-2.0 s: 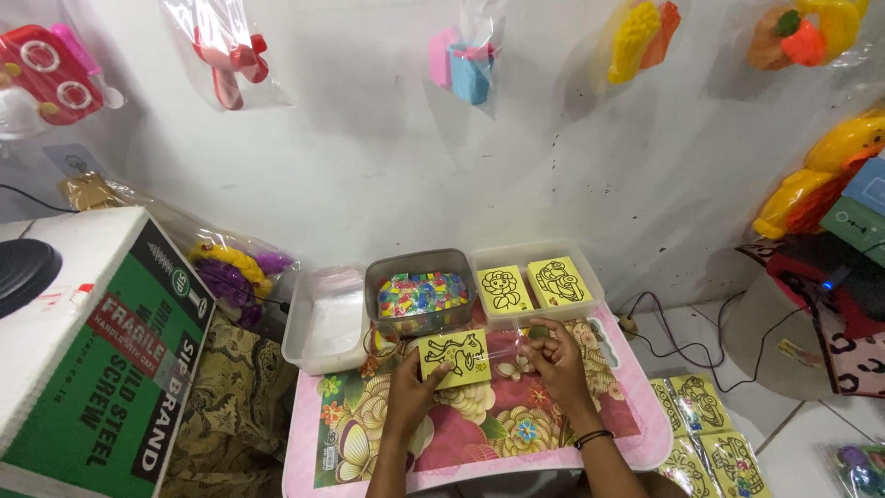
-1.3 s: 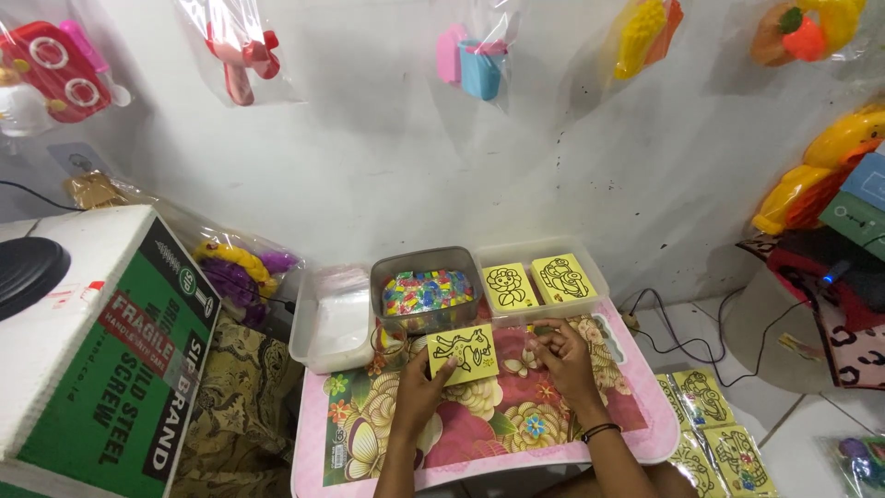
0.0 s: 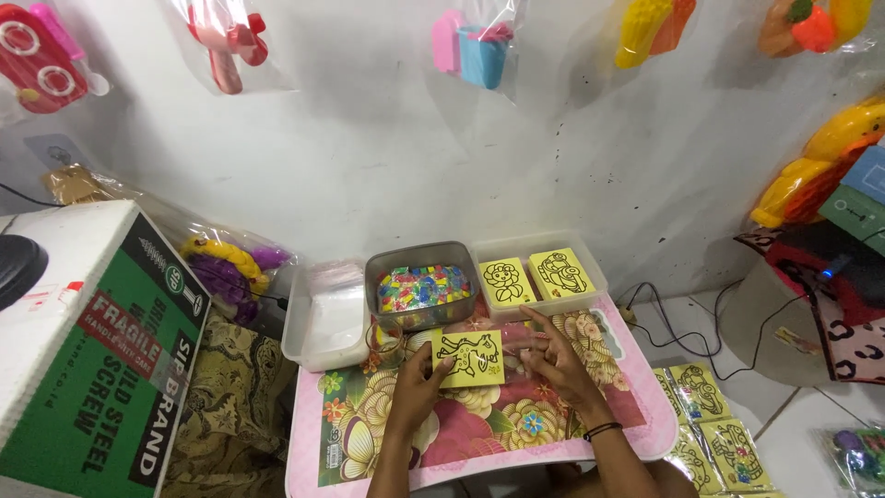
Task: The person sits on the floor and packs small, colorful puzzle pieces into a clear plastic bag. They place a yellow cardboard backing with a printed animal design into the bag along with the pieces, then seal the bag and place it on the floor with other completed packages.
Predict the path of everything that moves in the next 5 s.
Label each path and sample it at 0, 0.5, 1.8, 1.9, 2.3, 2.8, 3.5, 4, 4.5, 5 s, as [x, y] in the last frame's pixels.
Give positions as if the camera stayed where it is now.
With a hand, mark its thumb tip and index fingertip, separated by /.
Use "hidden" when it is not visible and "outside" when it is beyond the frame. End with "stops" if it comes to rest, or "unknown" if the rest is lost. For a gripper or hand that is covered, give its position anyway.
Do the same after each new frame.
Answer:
clear plastic bag: [495, 356] [492, 359] [492, 357] [491, 358] [491, 358] [489, 357] [484, 359] [481, 362] [476, 362] [471, 361]
clear plastic bag: hidden hidden hidden hidden hidden hidden hidden [516, 343] [515, 343] [487, 296]
left hand: [451, 356]/[457, 347] [450, 357]/[454, 348] [447, 360]/[455, 356] [447, 360]/[453, 353] [445, 360]/[453, 358] [445, 359]/[452, 353] [443, 367]/[446, 349] [442, 368]/[449, 358] [440, 367]/[448, 360] [434, 364]/[440, 349]
right hand: [522, 353]/[522, 309] [518, 360]/[516, 316] [524, 349]/[534, 317] [525, 348]/[534, 316] [524, 349]/[533, 317] [527, 350]/[536, 318] [524, 353]/[534, 319] [527, 349]/[532, 320] [532, 351]/[537, 318] [495, 288]/[496, 263]

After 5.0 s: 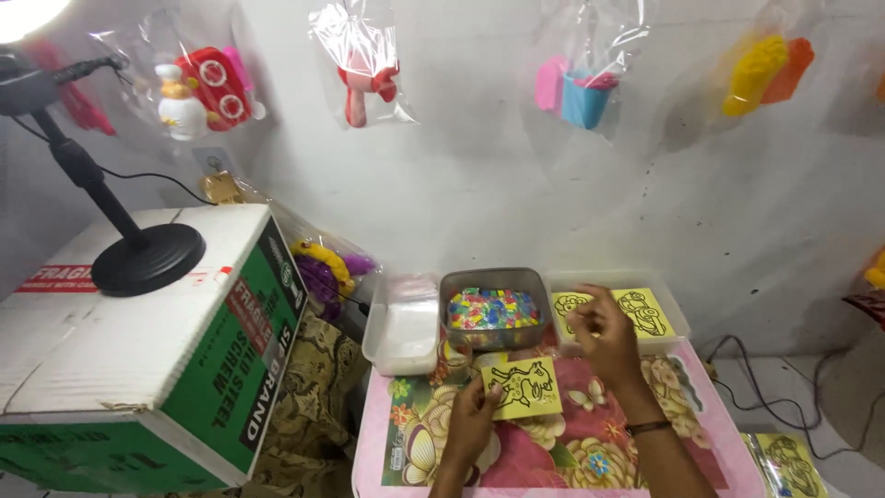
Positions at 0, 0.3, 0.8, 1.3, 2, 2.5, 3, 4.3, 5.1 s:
yellow card with animal drawing: [523, 389] [519, 393] [543, 381] [521, 390] [520, 383] [522, 383] [519, 384] [524, 394] [518, 403]
clear plastic bag: [536, 387] [529, 394] [552, 381] [543, 381] [530, 382] [536, 382] [535, 381] [542, 392] [537, 408]
clear plastic bag: [560, 324] [422, 318] [404, 319] stops
small packet of colorful pieces: hidden hidden hidden hidden [469, 299] [503, 292] [584, 307] [560, 375] [527, 397]
left hand: [500, 385]/[506, 371] [501, 385]/[486, 404] [503, 404]/[490, 412] [503, 381]/[489, 399] [499, 375]/[508, 375] [501, 380]/[509, 371] [499, 380]/[506, 379] [504, 392]/[510, 377] [516, 394]/[509, 384]
right hand: [570, 317]/[573, 292] [443, 329]/[435, 317] [427, 340]/[421, 344] [426, 307]/[418, 305] [484, 303]/[467, 301] [517, 293]/[507, 288] [597, 295]/[577, 291] [558, 385]/[567, 351] [529, 410]/[559, 401]

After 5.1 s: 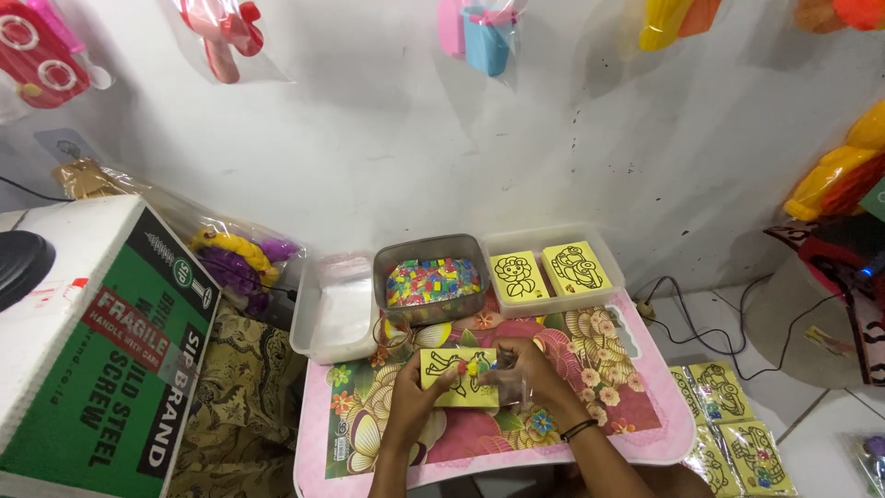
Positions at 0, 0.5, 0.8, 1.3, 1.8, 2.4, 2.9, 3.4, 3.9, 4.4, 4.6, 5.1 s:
small packet of colorful pieces: [472, 368] [465, 365] [467, 365] [460, 363] [461, 363] [460, 362] [460, 361] [461, 365] [462, 363] [460, 361] [455, 360] [444, 354]
left hand: [457, 370]/[451, 358] [454, 369]/[458, 357] [452, 367]/[461, 371] [455, 370]/[463, 373] [455, 369]/[457, 383] [454, 368]/[451, 385] [454, 368]/[463, 374] [457, 370]/[463, 378] [457, 372]/[452, 389] [456, 371]/[446, 390] [451, 368]/[460, 367] [440, 363]/[448, 362]
right hand: [474, 381]/[504, 368] [477, 371]/[503, 378] [481, 368]/[479, 365] [476, 365]/[482, 368] [476, 367]/[478, 370] [476, 367]/[474, 363] [482, 362]/[476, 364] [476, 371]/[474, 357] [478, 367]/[476, 359] [476, 365]/[484, 368] [487, 358]/[491, 364] [511, 348]/[517, 322]

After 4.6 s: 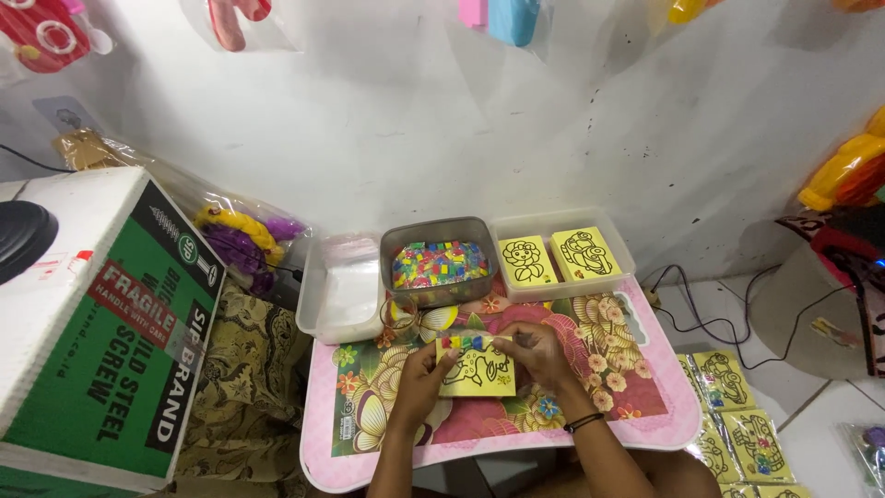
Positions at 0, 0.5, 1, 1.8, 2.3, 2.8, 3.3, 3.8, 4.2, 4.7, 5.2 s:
yellow card with animal drawing: [477, 367] [468, 360] [467, 362] [464, 355] stops
clear plastic bag: [491, 367] [487, 356] [487, 358] [483, 349] [486, 350] [485, 351] [485, 352] [483, 356] [483, 355] stops
small packet of colorful pieces: [462, 343] [451, 337] [452, 338] [446, 333] stops
left hand: [458, 351]/[466, 350] [447, 346]/[455, 345] [448, 346]/[456, 345] [443, 343]/[451, 344] [445, 343]/[453, 345] [443, 343]/[452, 342] [442, 343]/[450, 345] [443, 342]/[450, 348] [443, 342]/[448, 347] [440, 340]/[447, 342] [439, 339]/[446, 340]
right hand: [494, 342]/[498, 348] [518, 332]/[524, 306] [516, 327]/[518, 323] [525, 335]/[514, 351] [528, 332]/[519, 347] [548, 323]/[526, 310] [533, 340]/[520, 328] [521, 342]/[509, 336] [516, 343]/[514, 332] [504, 342]/[491, 331] [529, 329]/[516, 308]

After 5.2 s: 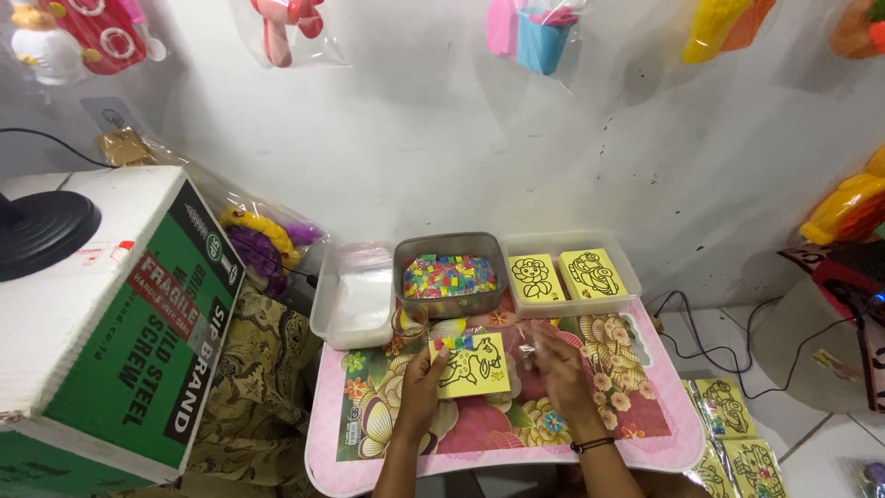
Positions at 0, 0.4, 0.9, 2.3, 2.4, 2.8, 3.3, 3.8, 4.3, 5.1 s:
thin wooden stick: hidden hidden hidden hidden hidden [412, 327] [553, 315] [583, 347] [571, 349] [575, 352]
left hand: [448, 350]/[455, 352] [447, 350]/[454, 349] [449, 347]/[459, 353] [454, 346]/[443, 369] [454, 345]/[452, 364] [452, 343]/[452, 362] [448, 347]/[459, 351] stops
right hand: [536, 345]/[525, 324] [549, 347]/[544, 351] [545, 302]/[538, 309] [426, 334]/[424, 336] [426, 332]/[422, 336] [427, 324]/[440, 327] [549, 314]/[550, 311] [577, 354]/[575, 348] [569, 351]/[569, 346] [575, 358]/[572, 353]

